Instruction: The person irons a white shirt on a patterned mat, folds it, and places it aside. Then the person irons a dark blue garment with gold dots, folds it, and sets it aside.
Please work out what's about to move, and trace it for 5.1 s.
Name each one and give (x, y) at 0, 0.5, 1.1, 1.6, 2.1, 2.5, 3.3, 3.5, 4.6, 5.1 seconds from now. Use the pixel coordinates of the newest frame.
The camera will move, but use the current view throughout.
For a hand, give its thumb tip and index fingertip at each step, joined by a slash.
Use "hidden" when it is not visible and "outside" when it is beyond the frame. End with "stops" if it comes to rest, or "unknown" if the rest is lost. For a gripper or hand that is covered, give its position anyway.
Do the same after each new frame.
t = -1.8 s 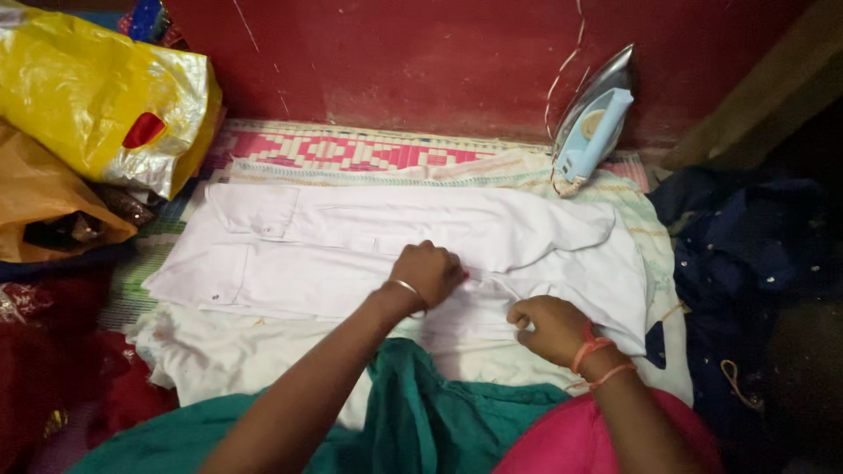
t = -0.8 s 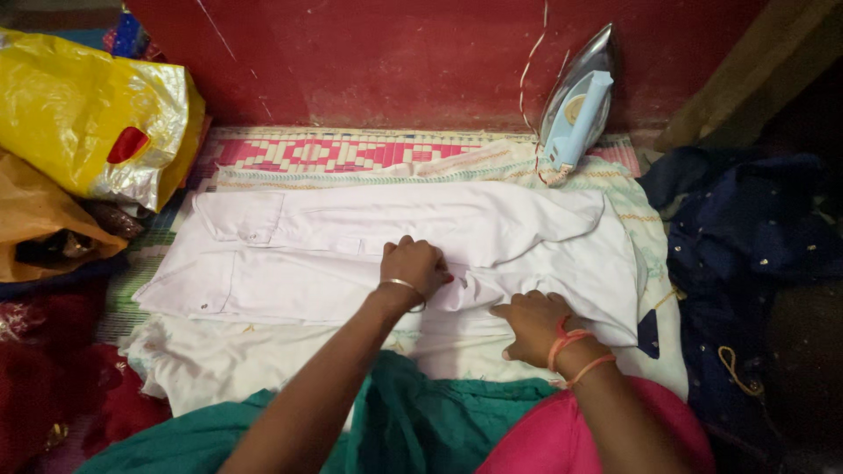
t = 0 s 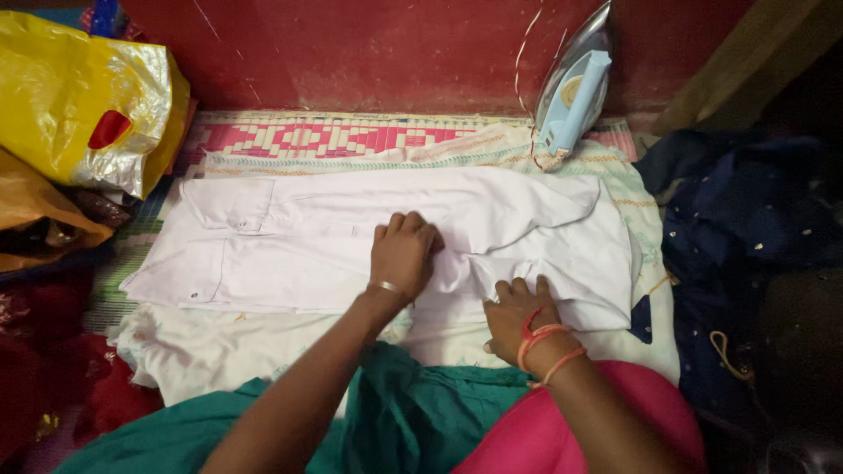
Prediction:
white shirt: (382, 246) (382, 245) (385, 245) (388, 241) (402, 245) (407, 248) (396, 249) (372, 250) (361, 243) (369, 241)
left hand: (430, 250)/(434, 247) (446, 228)/(438, 228) (446, 215)/(442, 216) (400, 255)/(391, 235) (239, 236)/(218, 221) (205, 239)/(194, 234) (263, 265)/(242, 235) (263, 274)/(236, 244) (222, 256)/(214, 256) (196, 241)/(200, 236)
right hand: (489, 349)/(491, 307) (469, 308)/(469, 308) (469, 325)/(459, 317) (426, 290)/(418, 268) (384, 279)/(397, 240) (381, 268)/(393, 227) (388, 260)/(417, 221) (393, 265)/(412, 224) (255, 233)/(274, 211) (263, 199)/(275, 203)

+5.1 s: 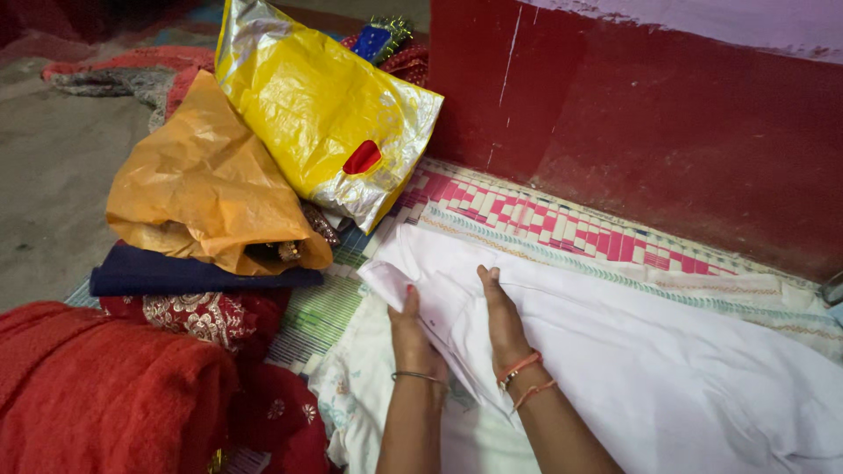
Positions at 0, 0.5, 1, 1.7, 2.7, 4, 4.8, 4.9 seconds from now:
white shirt: (606, 362) (621, 361) (692, 400) (721, 409) (702, 407) (702, 416) (684, 407) (691, 406)
left hand: (412, 293)/(405, 284) (360, 286)/(425, 253) (591, 398)/(572, 363) (547, 386)/(527, 332) (502, 378)/(496, 323) outside outside outside
right hand: (493, 273)/(481, 271) (507, 258)/(480, 253) (610, 352)/(572, 328) (607, 338)/(627, 321) (519, 300)/(557, 264) outside outside outside

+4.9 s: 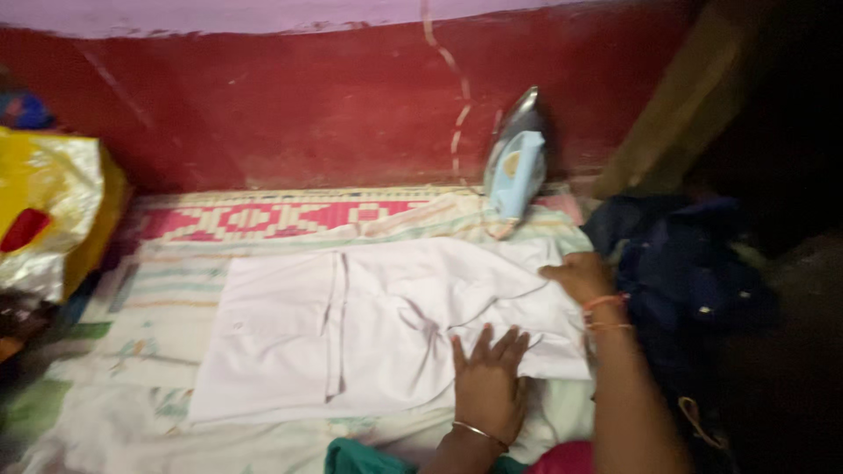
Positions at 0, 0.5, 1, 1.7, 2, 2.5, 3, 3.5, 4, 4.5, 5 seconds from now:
white shirt: (395, 329) (291, 320) (279, 326) (303, 320) (311, 321) (292, 331) (309, 334) (278, 342) (289, 333) (281, 339) (280, 336)
left hand: (519, 381)/(524, 334) (284, 366)/(288, 351) (229, 377)/(237, 390) (255, 247)/(259, 233) (277, 244)/(263, 258) (294, 266)/(292, 237) (299, 269)/(289, 249) (191, 396)/(150, 356) (186, 392)/(194, 391) (180, 408)/(182, 412) (269, 435)/(265, 381)
right hand: (539, 271)/(561, 274) (313, 217)/(323, 215) (311, 328)/(334, 284) (365, 203)/(352, 220) (358, 223)/(368, 244) (315, 268)/(324, 234) (349, 276)/(380, 246) (341, 374)/(373, 307) (379, 404)/(371, 370) (378, 417)/(378, 413) (236, 403)/(252, 352)

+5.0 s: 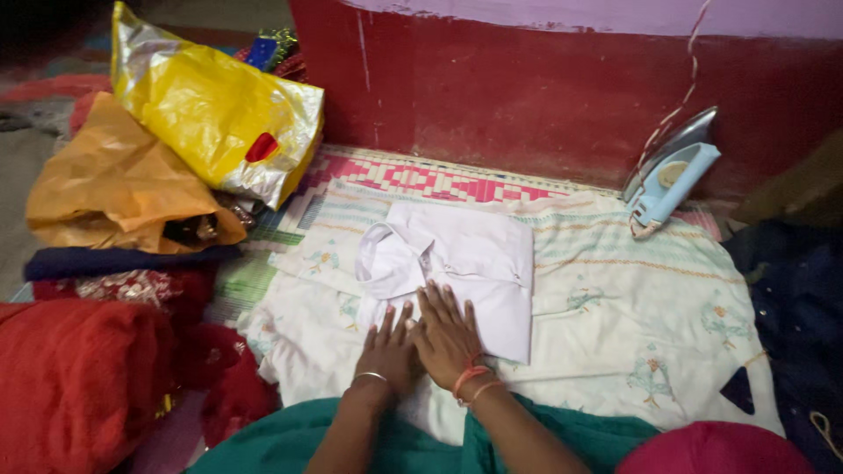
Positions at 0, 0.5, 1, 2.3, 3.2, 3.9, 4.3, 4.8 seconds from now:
white shirt: (452, 279) (450, 278) (452, 277) (470, 305) (446, 308) stops
light blue clothes iron: (672, 175) (672, 175) (672, 175) (681, 174) (485, 271) (500, 272) (522, 297) (534, 309)
left hand: (427, 360)/(425, 316) (423, 338)/(412, 316) (396, 317)/(395, 332) (460, 316)/(443, 275) (441, 307)/(413, 272) (440, 308)/(411, 274) (437, 306)/(409, 272) (435, 311)/(413, 278)
right hand: (416, 323)/(426, 287) (513, 330)/(545, 321) (516, 264)/(510, 266) (664, 202)/(683, 189) (485, 255)/(503, 259) (482, 249)/(497, 259) (523, 282)/(542, 287) (518, 269)/(540, 278)

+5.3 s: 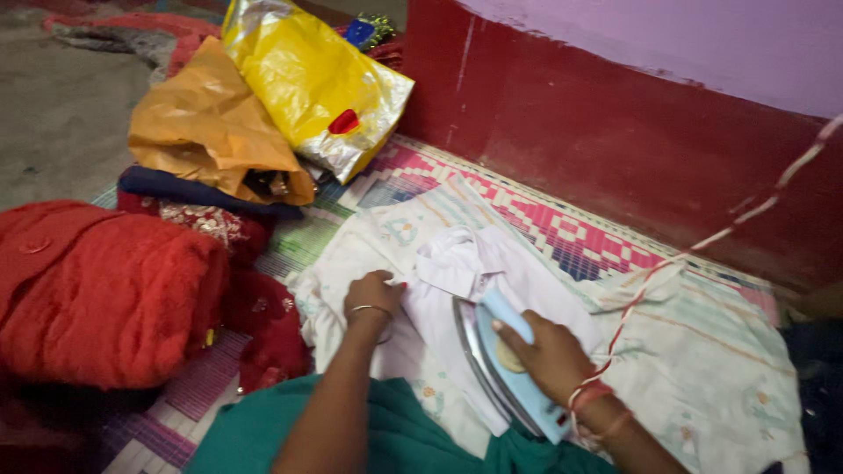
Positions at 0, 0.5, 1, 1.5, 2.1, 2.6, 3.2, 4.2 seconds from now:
light blue clothes iron: (511, 362) (430, 342) (462, 393) (415, 346) (488, 382) (473, 357) (501, 414) (651, 216)
left hand: (405, 287)/(393, 279) (368, 272)/(371, 270) (341, 263)/(333, 255) (349, 262)/(343, 254) (348, 268)/(347, 257) (373, 265)/(375, 258) (404, 273)/(399, 270) (419, 298)/(364, 290)
right hand: (497, 328)/(518, 340) (414, 323)/(441, 324) (452, 371)/(475, 367) (407, 331)/(433, 330) (483, 361)/(507, 374) (463, 323)/(486, 333) (491, 381)/(499, 383) (605, 317)/(623, 322)

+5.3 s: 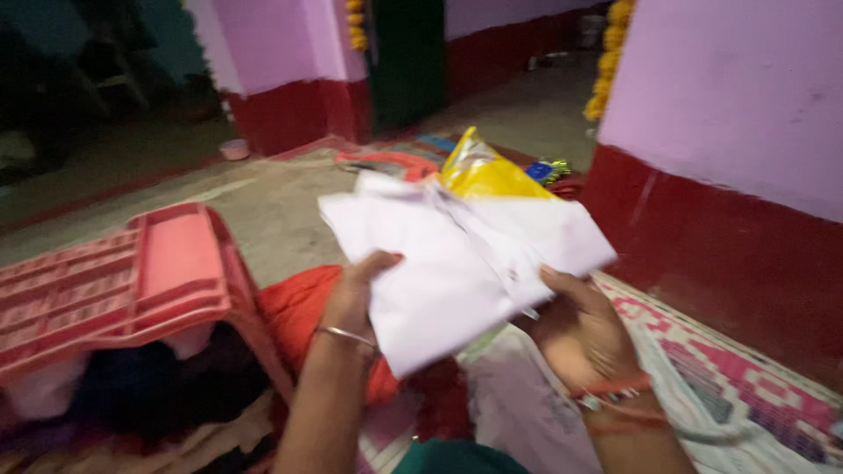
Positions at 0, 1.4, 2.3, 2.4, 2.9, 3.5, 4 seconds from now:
white shirt: (461, 263) (369, 318) hidden hidden hidden hidden hidden
white towel with striped border: hidden outside (734, 451) (750, 452) (764, 450) (733, 448) (716, 426)
left hand: (395, 258)/(411, 253) (654, 464)/(648, 433) (599, 298)/(581, 282) (626, 308)/(606, 285) (736, 405)/(724, 370) (674, 400)/(656, 366) (600, 319)/(580, 292)
right hand: (549, 278)/(544, 237) outside outside outside outside (712, 441)/(734, 415) (707, 388)/(742, 373)

